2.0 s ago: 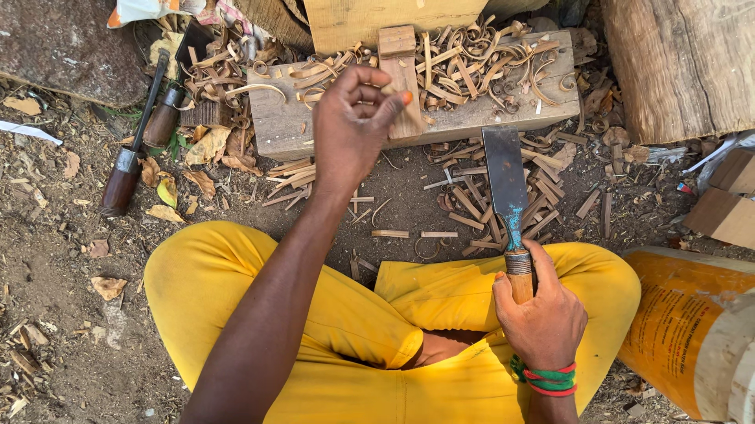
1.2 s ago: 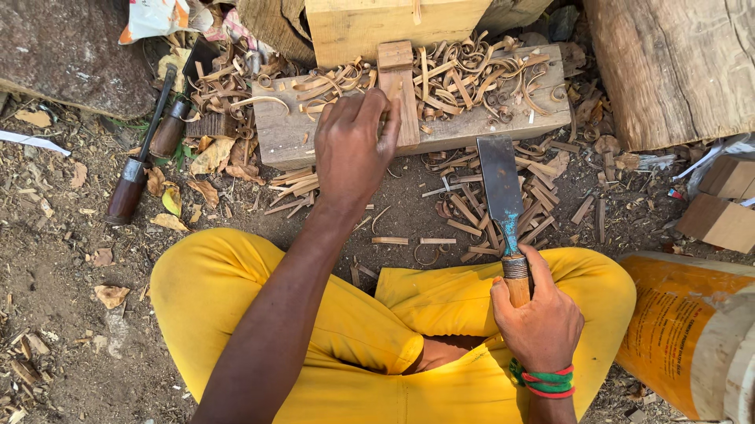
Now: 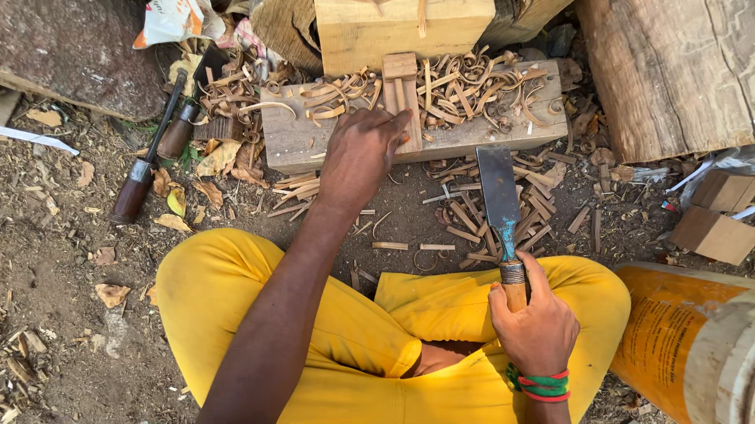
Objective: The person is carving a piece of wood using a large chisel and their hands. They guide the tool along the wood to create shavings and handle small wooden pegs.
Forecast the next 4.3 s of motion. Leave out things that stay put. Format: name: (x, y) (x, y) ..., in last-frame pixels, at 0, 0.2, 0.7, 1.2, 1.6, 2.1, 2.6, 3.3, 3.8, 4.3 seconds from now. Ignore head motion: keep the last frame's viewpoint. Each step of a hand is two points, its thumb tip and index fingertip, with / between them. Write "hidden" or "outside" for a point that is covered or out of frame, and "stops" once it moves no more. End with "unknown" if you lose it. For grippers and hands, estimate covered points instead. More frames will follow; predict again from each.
wide chisel with wooden handle: (505, 230) (505, 229) (472, 233) (425, 227) (420, 221) (422, 217) (428, 213) (419, 193) (416, 150) (446, 221)
left hand: (394, 140)/(408, 116) (398, 137)/(407, 117) (374, 143)/(399, 116) (379, 149)/(403, 116) (389, 152)/(402, 110) (389, 149)/(401, 110) (392, 148)/(399, 107) (419, 187)/(421, 150) (391, 138)/(410, 110) (376, 137)/(403, 106)
right hand: (497, 285)/(518, 254) (497, 283)/(518, 253) (457, 294)/(483, 253) (424, 285)/(438, 244) (418, 280)/(432, 242) (420, 277)/(433, 241) (428, 269)/(438, 237) (415, 253)/(429, 212) (408, 210)/(421, 178) (444, 279)/(458, 245)

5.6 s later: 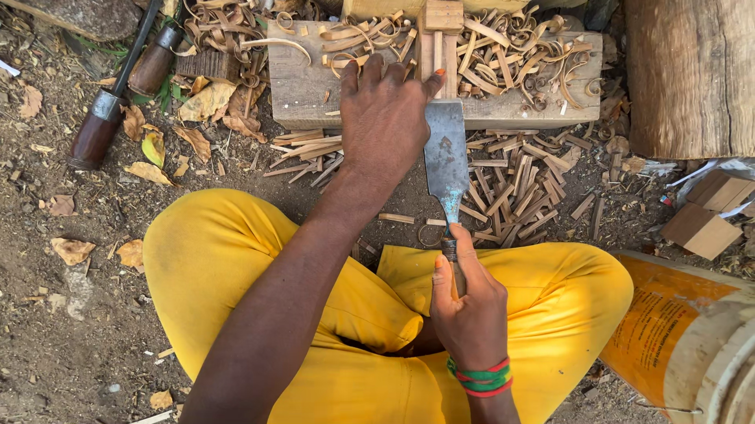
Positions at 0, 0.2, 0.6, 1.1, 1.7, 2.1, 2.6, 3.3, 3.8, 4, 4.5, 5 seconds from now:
wide chisel with wooden handle: (449, 200) (446, 191) (439, 145) (499, 179) (473, 205) (461, 209) (451, 203) (448, 205) (470, 217) stops
left hand: (406, 107)/(437, 79) (415, 114)/(443, 81) (441, 142)/(439, 113) (427, 107)/(446, 81) (420, 113)/(428, 90) (398, 108)/(437, 84) (404, 113)/(437, 84) (408, 114)/(436, 84) (410, 102)/(440, 81) (403, 106)/(446, 80) (421, 109)/(437, 83) (419, 108)/(438, 96)
right hand: (439, 259)/(454, 220) (436, 250)/(449, 211) (428, 216)/(445, 176) (474, 236)/(489, 204) (462, 260)/(477, 232) (453, 267)/(467, 236) (443, 263)/(460, 228) (446, 267)/(455, 230) (461, 275)/(476, 245) (457, 271)/(471, 241) stops

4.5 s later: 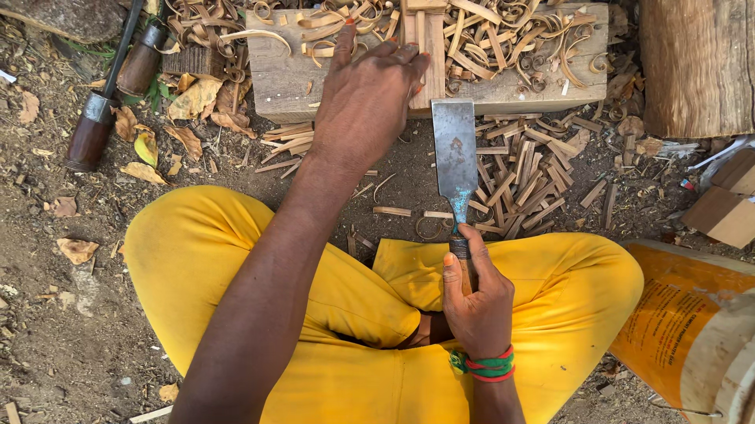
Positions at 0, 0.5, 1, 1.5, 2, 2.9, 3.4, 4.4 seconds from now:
wide chisel with wooden handle: (458, 199) (458, 198) (437, 191) (436, 187) (439, 184) (423, 122) (493, 170) (472, 188)
small thin wooden peg: (421, 35) (423, 35) (424, 33) (423, 32) (424, 29) (420, 43) (417, 51) (412, 40)
left hand: (407, 88)/(423, 60) (405, 88)/(425, 74) (392, 90)/(425, 63) (393, 90)/(424, 63) (395, 91)/(423, 59) (424, 107)/(432, 67) (373, 63)/(393, 38) (418, 99)/(417, 68)
right hand: (448, 256)/(461, 226) (447, 256)/(461, 225) (431, 252)/(446, 218) (430, 250)/(446, 216) (433, 247)/(445, 209) (414, 182)/(426, 143) (474, 223)/(486, 190) (460, 240)/(473, 211)

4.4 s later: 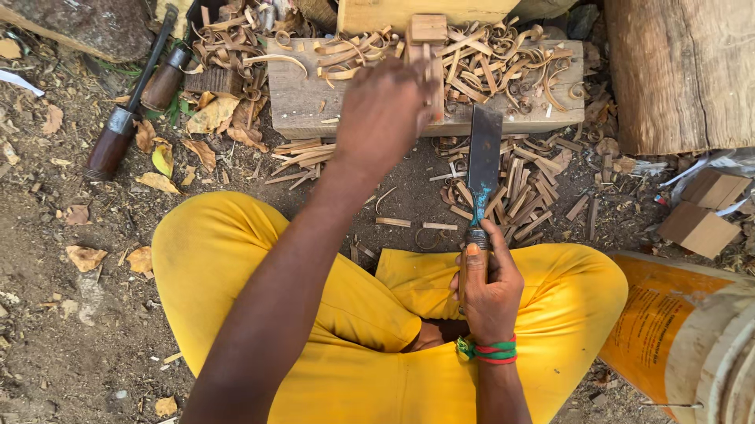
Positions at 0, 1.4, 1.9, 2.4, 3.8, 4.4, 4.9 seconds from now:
wide chisel with wooden handle: (480, 200) (464, 200) (465, 198) (465, 197) (450, 195) (459, 205) (458, 204)
left hand: (431, 119)/(430, 92) (410, 115)/(432, 75) (418, 107)/(432, 86) (407, 109)/(428, 84) (404, 116)/(433, 81) (403, 109)/(433, 78) (394, 109)/(425, 89)
right hand: (470, 248)/(481, 222) (454, 257)/(470, 226) (456, 253)/(471, 223) (454, 253)/(469, 223) (441, 257)/(458, 219) (453, 265)/(469, 229) (453, 263)/(467, 229)

